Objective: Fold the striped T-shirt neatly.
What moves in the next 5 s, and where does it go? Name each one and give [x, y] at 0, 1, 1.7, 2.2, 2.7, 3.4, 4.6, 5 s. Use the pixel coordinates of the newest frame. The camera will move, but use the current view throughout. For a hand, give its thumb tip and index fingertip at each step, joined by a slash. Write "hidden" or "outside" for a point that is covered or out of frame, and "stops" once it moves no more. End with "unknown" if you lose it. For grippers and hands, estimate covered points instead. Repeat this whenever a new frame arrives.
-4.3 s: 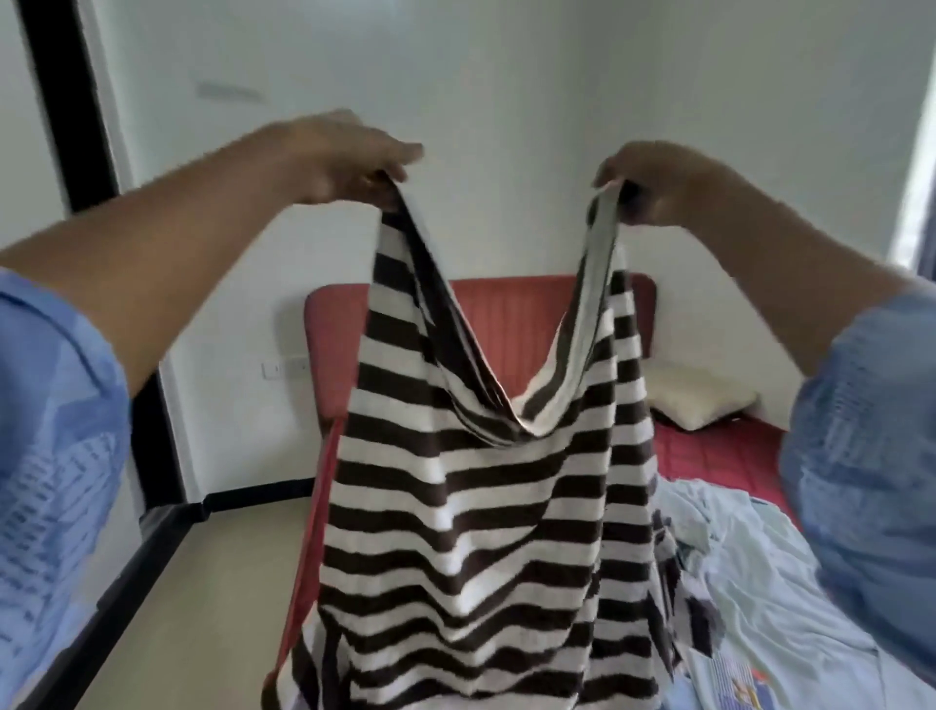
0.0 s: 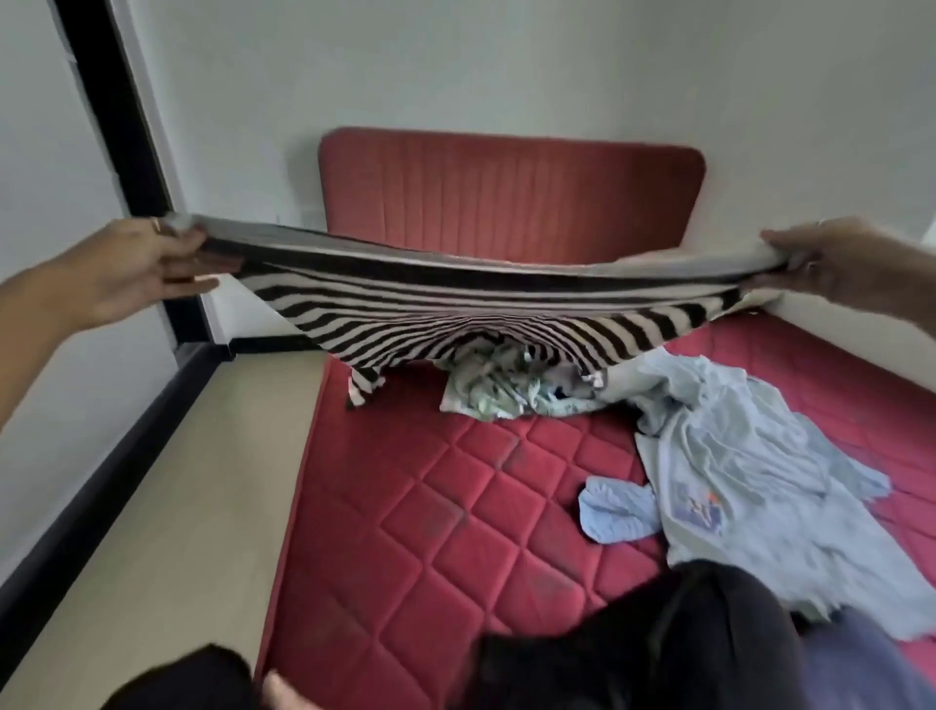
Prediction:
brown and white striped T-shirt: [490, 310] [461, 478] [392, 496] [434, 459] [498, 484] [520, 481] [497, 464] [487, 457]
left hand: [204, 232]/[223, 237] [316, 614]/[300, 609] [309, 623]/[308, 563] [431, 577]/[460, 601] [493, 654]/[501, 621] [573, 564]/[565, 571] [549, 560]/[579, 526] [515, 552]/[554, 500]
right hand: [769, 220]/[792, 234] [433, 436]/[452, 441] [355, 409]/[343, 390] [413, 354]/[409, 349] [507, 429]/[503, 436] [651, 514]/[653, 525] [575, 380]/[572, 393] [551, 332]/[548, 337]

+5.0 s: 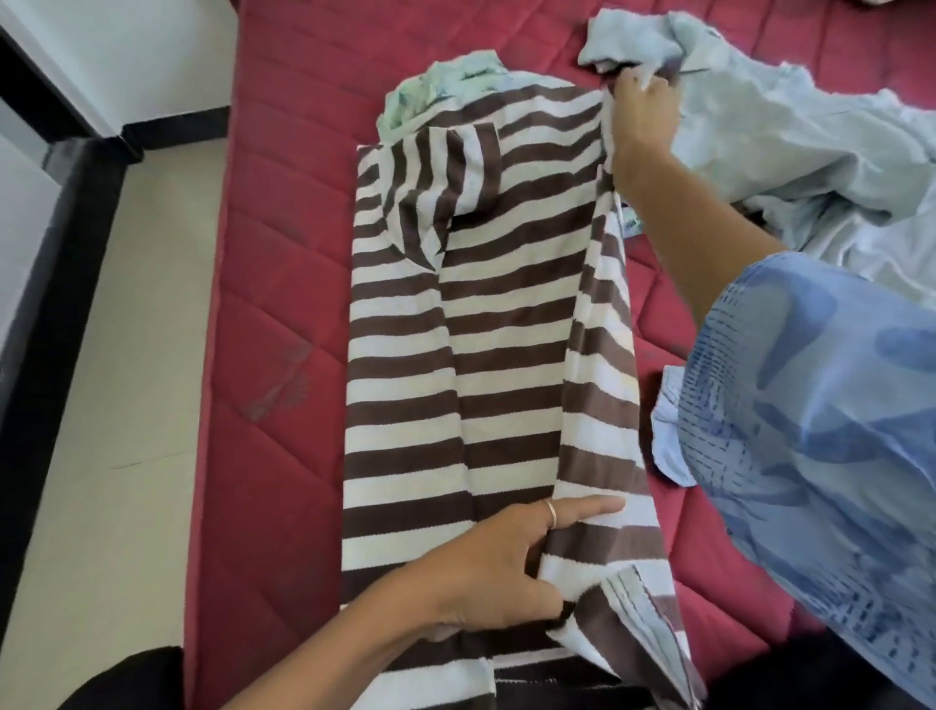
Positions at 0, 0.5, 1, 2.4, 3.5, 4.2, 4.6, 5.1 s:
brown and white striped T-shirt: [497, 373] [449, 410] [453, 497] outside [478, 413] hidden [448, 435] [452, 382]
left hand: [555, 593]/[630, 491] [501, 629]/[533, 569] [498, 684]/[524, 661] outside/[396, 709] [402, 547]/[395, 508] outside [317, 318]/[315, 308] [365, 317]/[364, 321]
right hand: [623, 84]/[613, 98] [429, 262]/[444, 247] [546, 553]/[572, 555] [698, 663]/[650, 643] [608, 531]/[615, 524] [867, 682]/[859, 632] [581, 231]/[602, 228] [538, 283]/[553, 263]

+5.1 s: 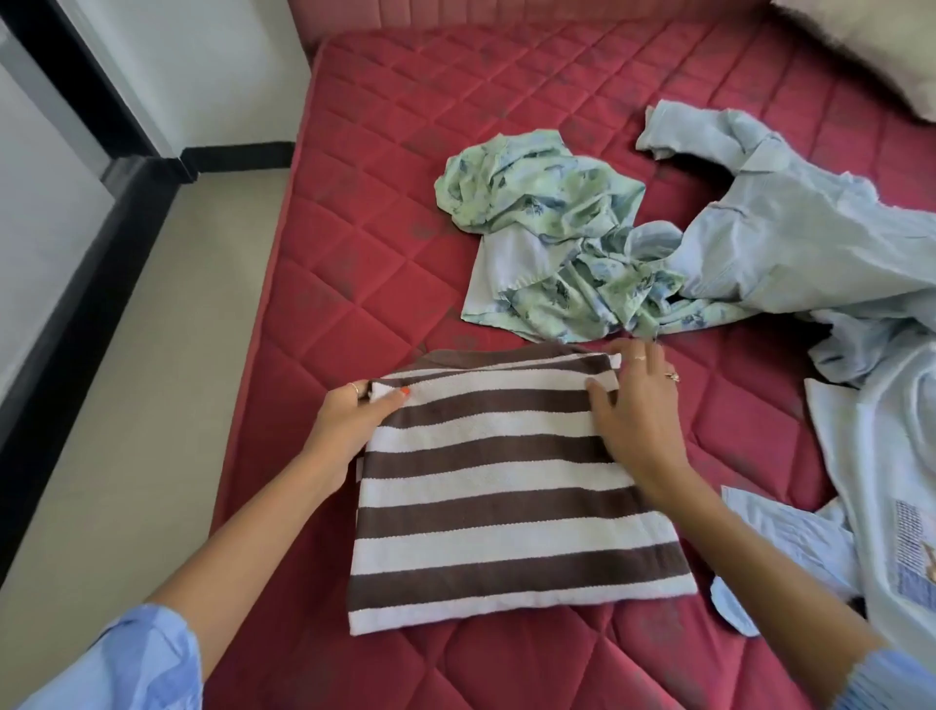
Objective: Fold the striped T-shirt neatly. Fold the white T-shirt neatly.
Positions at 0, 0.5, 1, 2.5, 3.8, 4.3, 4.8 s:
brown and white striped T-shirt: [505, 490] [523, 492] outside hidden hidden hidden hidden
white T-shirt: [892, 483] [892, 483] [892, 483] [892, 483] outside outside hidden
left hand: [408, 389]/[405, 391] [393, 388]/[387, 400] [361, 407]/[377, 450] outside outside/[935, 586] outside unknown
right hand: [594, 376]/[611, 356] [492, 562]/[470, 509] [696, 558]/[653, 559] unknown

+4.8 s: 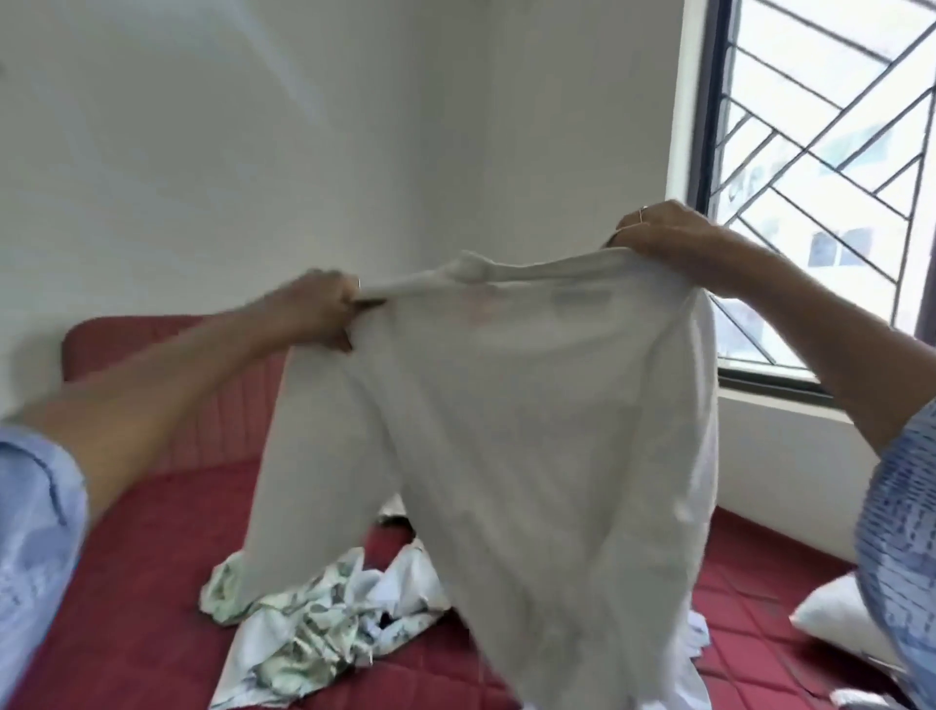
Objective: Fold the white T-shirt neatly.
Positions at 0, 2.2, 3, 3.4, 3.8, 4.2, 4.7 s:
white T-shirt: [526, 439] [2, 518] outside outside outside outside outside
left hand: [366, 327]/[351, 337] outside [49, 700]/[26, 701] outside outside outside outside
right hand: [596, 246]/[602, 258] [331, 244]/[360, 259] [321, 618]/[335, 592] [300, 686]/[302, 646] outside outside outside

